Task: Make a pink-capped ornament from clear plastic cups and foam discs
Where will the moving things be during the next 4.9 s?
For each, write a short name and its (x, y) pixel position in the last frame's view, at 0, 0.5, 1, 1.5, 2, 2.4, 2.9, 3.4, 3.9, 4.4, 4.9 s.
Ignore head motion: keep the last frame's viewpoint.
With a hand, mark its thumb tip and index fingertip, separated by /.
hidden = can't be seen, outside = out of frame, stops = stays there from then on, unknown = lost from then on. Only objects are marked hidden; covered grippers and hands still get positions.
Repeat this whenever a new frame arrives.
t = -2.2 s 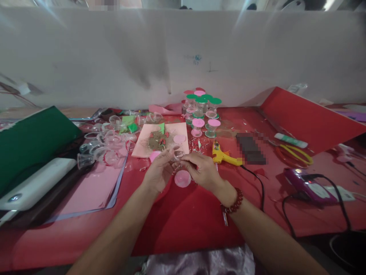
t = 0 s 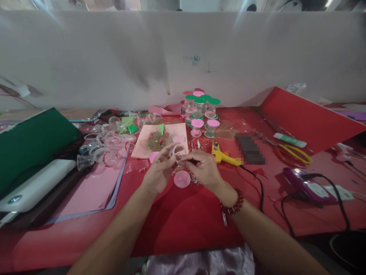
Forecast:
right hand: (181, 162)/(179, 163) (186, 155)/(186, 159) (182, 162)/(180, 162) (183, 162)/(180, 163) (183, 161)/(180, 160) (184, 160)/(184, 164) (186, 158)/(187, 163) (184, 159)/(185, 160) (186, 159)/(186, 163) stops

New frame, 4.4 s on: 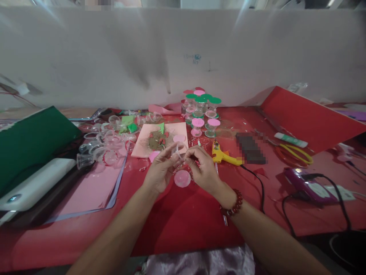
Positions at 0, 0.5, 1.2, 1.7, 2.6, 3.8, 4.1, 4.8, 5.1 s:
right hand: (187, 158)/(187, 163) (188, 157)/(188, 161) (188, 154)/(191, 158) (194, 147)/(197, 152) (192, 150)/(191, 149) (185, 160)/(179, 162) (186, 159)/(182, 160) (191, 154)/(188, 156) (193, 152)/(190, 154)

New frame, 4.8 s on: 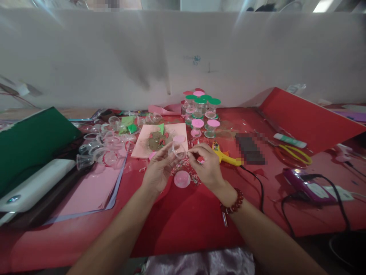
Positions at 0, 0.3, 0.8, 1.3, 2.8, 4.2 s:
right hand: (190, 155)/(188, 157) (193, 153)/(190, 155) (191, 153)/(189, 156) (183, 160)/(182, 161) (181, 163)/(177, 161) (185, 163)/(178, 163)

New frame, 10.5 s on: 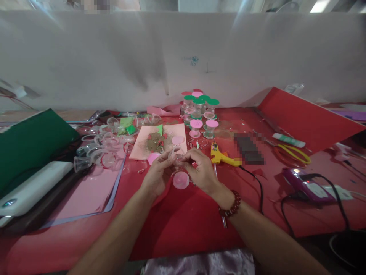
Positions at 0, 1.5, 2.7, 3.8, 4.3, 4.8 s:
left hand: (177, 155)/(178, 149) (177, 155)/(179, 150) (175, 155)/(177, 148) (169, 151)/(173, 147) stops
right hand: (179, 162)/(183, 166) (181, 160)/(182, 165) (189, 151)/(192, 156) (183, 164)/(177, 159) (186, 163)/(181, 162) (184, 163)/(178, 163)

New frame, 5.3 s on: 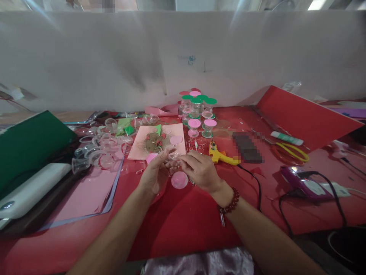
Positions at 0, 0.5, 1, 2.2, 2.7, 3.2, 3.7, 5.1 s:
right hand: (183, 162)/(177, 160) (182, 160)/(177, 159) (180, 163)/(174, 164) (187, 156)/(181, 157) (186, 156)/(182, 156) (186, 157)/(182, 158) (185, 158)/(180, 158) (193, 150)/(189, 151)

